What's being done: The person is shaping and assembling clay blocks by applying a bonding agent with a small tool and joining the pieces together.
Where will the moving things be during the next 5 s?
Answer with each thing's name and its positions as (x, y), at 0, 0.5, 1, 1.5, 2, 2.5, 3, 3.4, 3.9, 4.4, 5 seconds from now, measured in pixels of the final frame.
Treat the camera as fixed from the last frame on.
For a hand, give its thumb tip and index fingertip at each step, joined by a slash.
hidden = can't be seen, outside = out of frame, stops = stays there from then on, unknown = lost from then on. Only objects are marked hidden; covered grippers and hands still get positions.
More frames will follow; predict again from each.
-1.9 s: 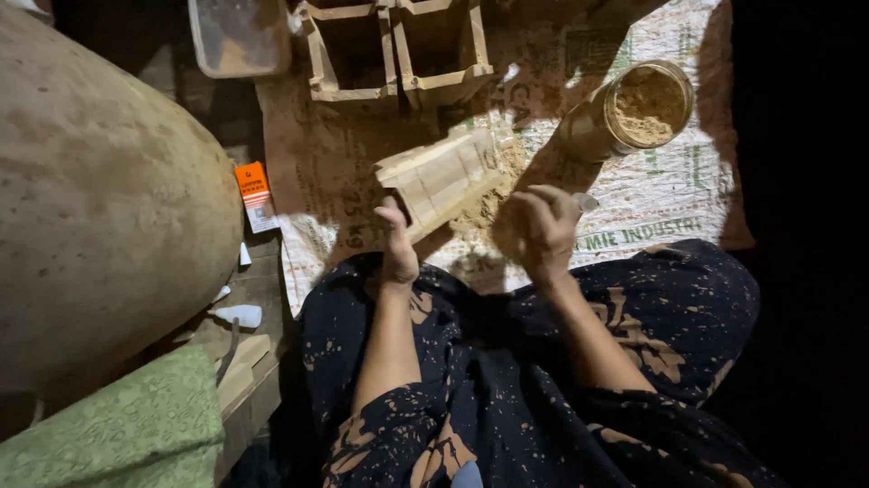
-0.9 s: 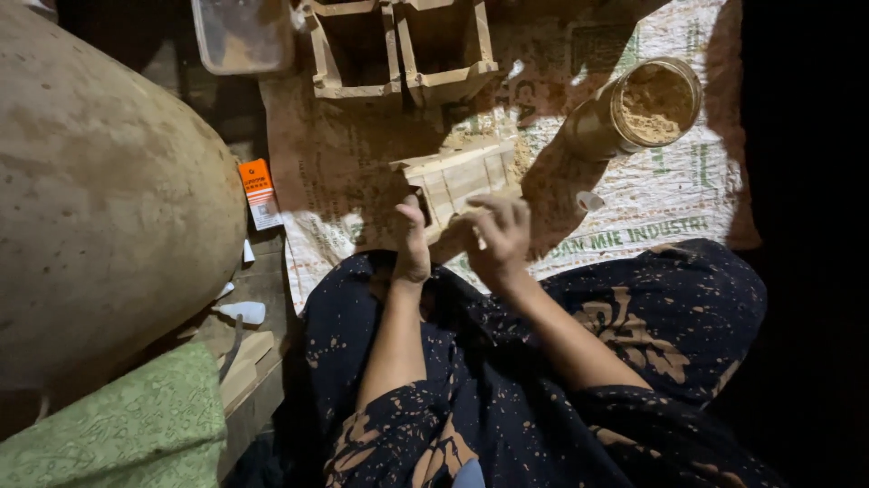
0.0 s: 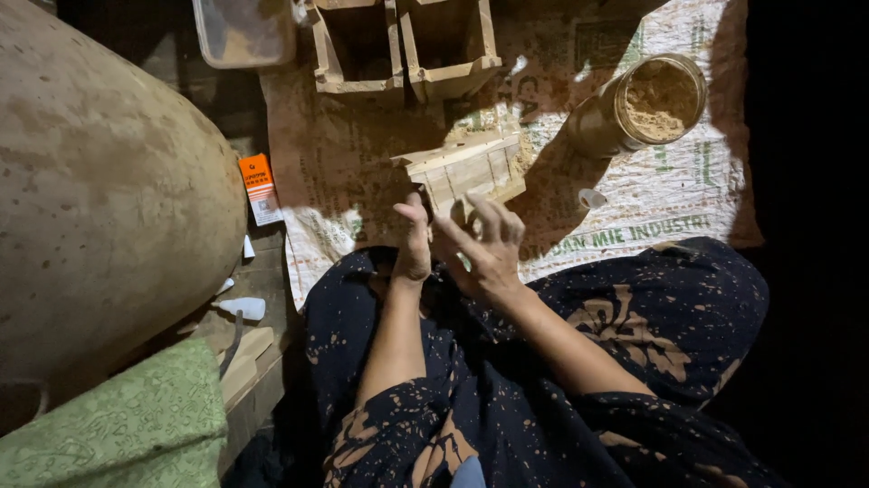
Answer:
left hand: (416, 194)/(448, 165) (395, 215)/(418, 197) (402, 214)/(415, 185) (382, 215)/(401, 189) (394, 218)/(413, 190) (398, 220)/(412, 196) (395, 219)/(397, 190) (402, 223)/(406, 198) (393, 219)/(410, 191) (389, 216)/(425, 206) (392, 206)/(405, 176)
right hand: (443, 239)/(436, 223) (444, 246)/(437, 234) (462, 243)/(458, 223) (465, 243)/(472, 218) (468, 234)/(478, 210) (507, 201)/(535, 167) (521, 209)/(529, 179) (509, 217)/(535, 169) (493, 225)/(500, 200) (477, 231)/(484, 206) (439, 267)/(439, 242)

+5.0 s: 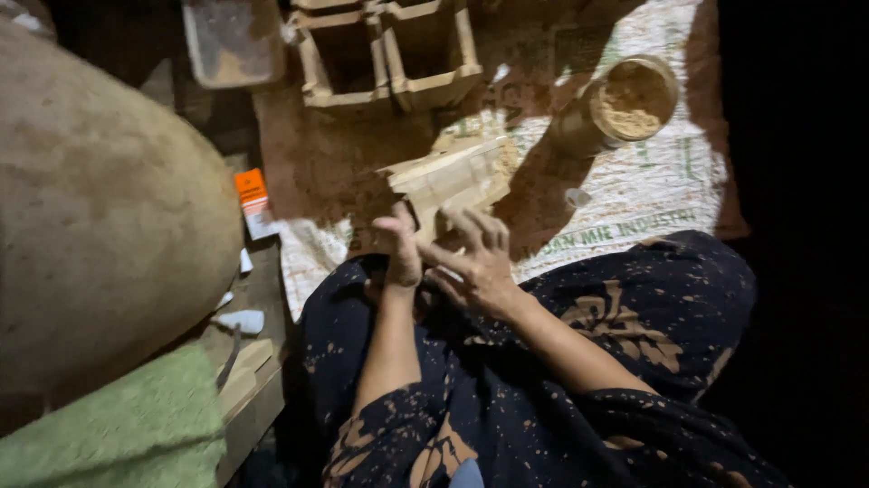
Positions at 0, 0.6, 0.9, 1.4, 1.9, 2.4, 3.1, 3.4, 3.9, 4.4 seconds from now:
small white glue bottle: (576, 197) (577, 200) (486, 245) (451, 247) (452, 252) (446, 251) (432, 258) (426, 259) stops
left hand: (377, 216)/(388, 186) (367, 217)/(400, 187) (373, 220)/(387, 202) (385, 215)/(408, 198) (377, 213)/(386, 195) stops
right hand: (424, 272)/(423, 247) (570, 213)/(579, 190) (472, 261)/(473, 244) (445, 255)/(451, 238) (450, 261)/(455, 244) (458, 253)/(456, 240) (447, 259)/(445, 256) (443, 258)/(439, 257) stops

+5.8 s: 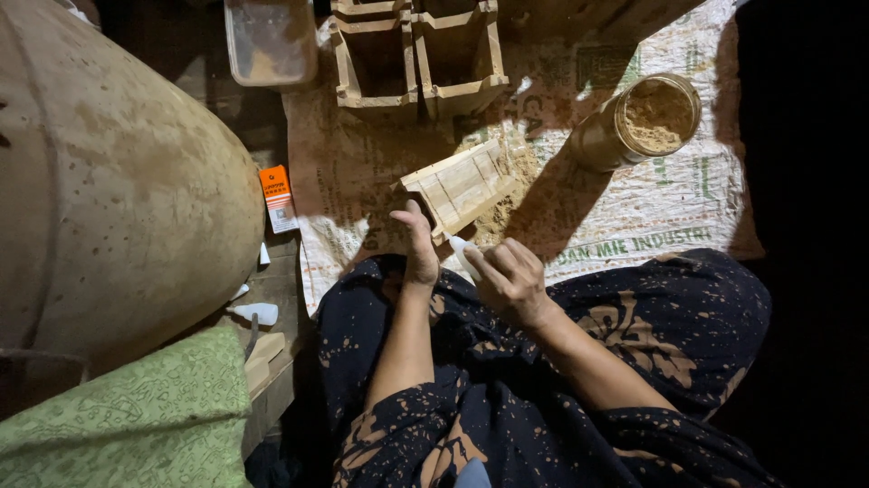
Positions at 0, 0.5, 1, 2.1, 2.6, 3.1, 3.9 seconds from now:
small white glue bottle: (463, 251) (476, 247) (487, 241) (518, 225) (514, 231) (526, 227) (543, 221)
left hand: (400, 216)/(410, 200) (397, 218)/(406, 200) (398, 217)/(403, 201) (397, 220)/(396, 201) (406, 222)/(384, 208) (392, 221)/(396, 201) (394, 221)/(389, 202)
right hand: (474, 251)/(469, 257) (480, 252)/(476, 253) (489, 247)/(484, 248) (523, 230)/(518, 227) (516, 236)/(510, 232) (525, 232)/(520, 227) (541, 223)/(537, 219)

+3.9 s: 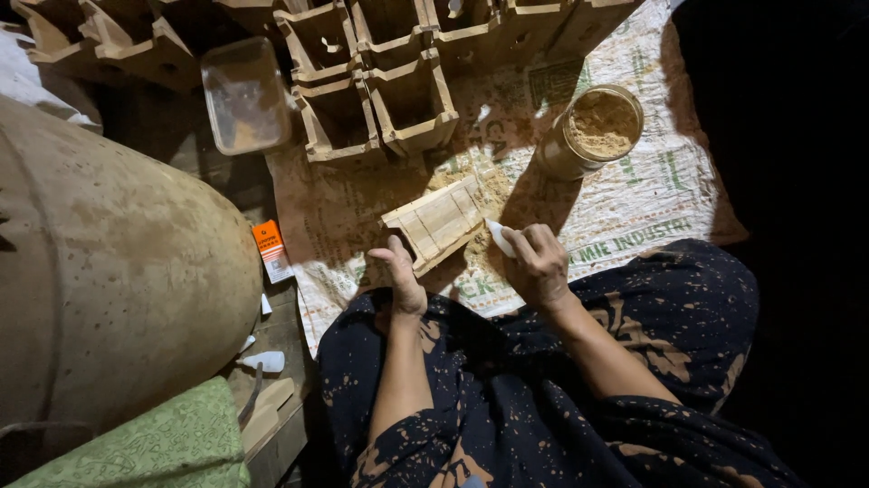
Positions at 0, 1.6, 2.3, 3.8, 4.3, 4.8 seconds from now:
tapered hollow wooden box: (434, 224) (417, 233) (385, 234) (375, 238) (402, 259) (454, 284)
small white glue bottle: (501, 237) (550, 223) (563, 207) stops
left hand: (379, 255)/(374, 238) (385, 280)/(364, 260) (342, 309)/(340, 286) (379, 261)/(372, 251) (372, 285)/(348, 282) (371, 285)/(413, 267)
right hand: (510, 238)/(505, 235) (547, 228)/(552, 216) (561, 214)/(571, 198) (525, 411)/(495, 412) (468, 289)/(466, 237) (489, 262)/(497, 263)

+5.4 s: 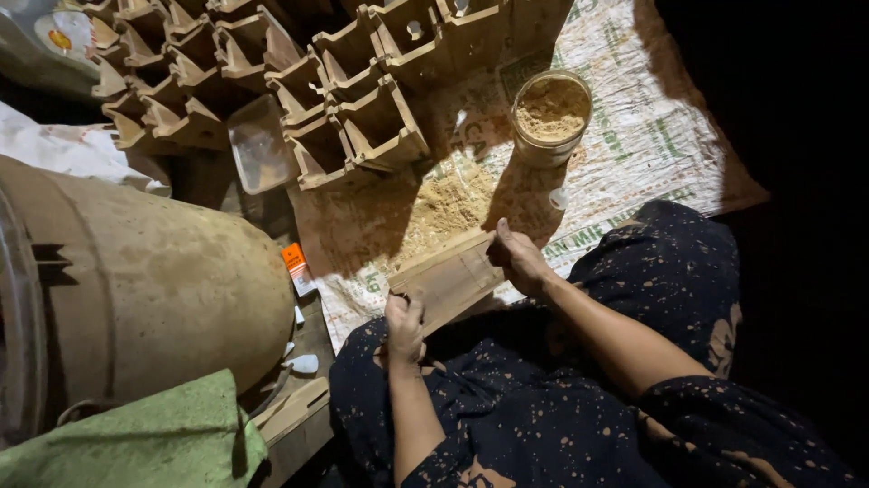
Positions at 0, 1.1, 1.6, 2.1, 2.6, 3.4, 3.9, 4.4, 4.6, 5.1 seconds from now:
tapered hollow wooden box: (448, 279) (398, 279) (415, 280) stops
left hand: (413, 294)/(406, 283) (364, 286)/(367, 288) (373, 284)/(375, 280) (382, 285)/(389, 274) stops
right hand: (499, 220)/(486, 248) (476, 236)/(474, 233) (475, 233)/(475, 231) (451, 256)/(451, 245) (450, 252)/(449, 236) (450, 262)/(448, 239) (447, 262)/(445, 238) (458, 237)/(454, 228) (480, 246)/(469, 238) (465, 244)/(465, 239)

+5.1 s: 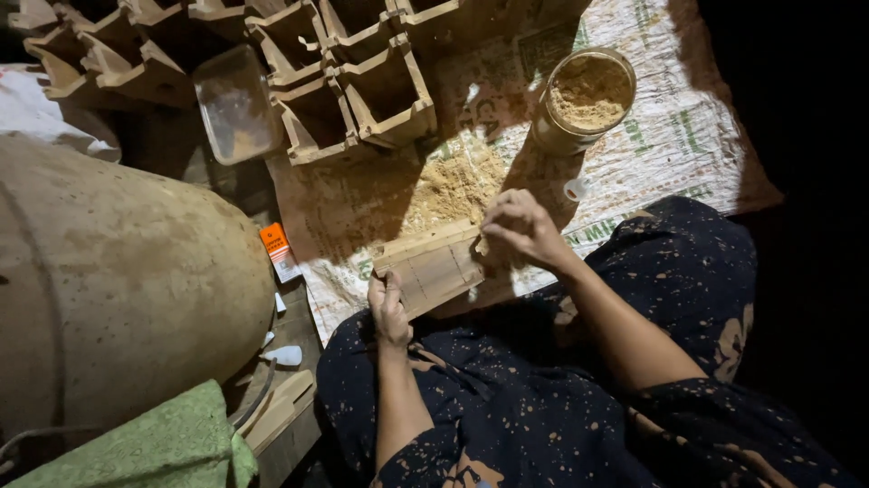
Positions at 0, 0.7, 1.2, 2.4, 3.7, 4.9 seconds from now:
left hand: (387, 269)/(392, 252) (388, 270)/(392, 255) (392, 270)/(393, 250) (390, 273)/(391, 258) (416, 286)/(393, 268) (446, 286)/(423, 261)
right hand: (481, 230)/(481, 224) (471, 237)/(469, 229) (466, 239)/(468, 233) (472, 230)/(466, 218) (507, 232)/(491, 219) (468, 227)/(470, 219)

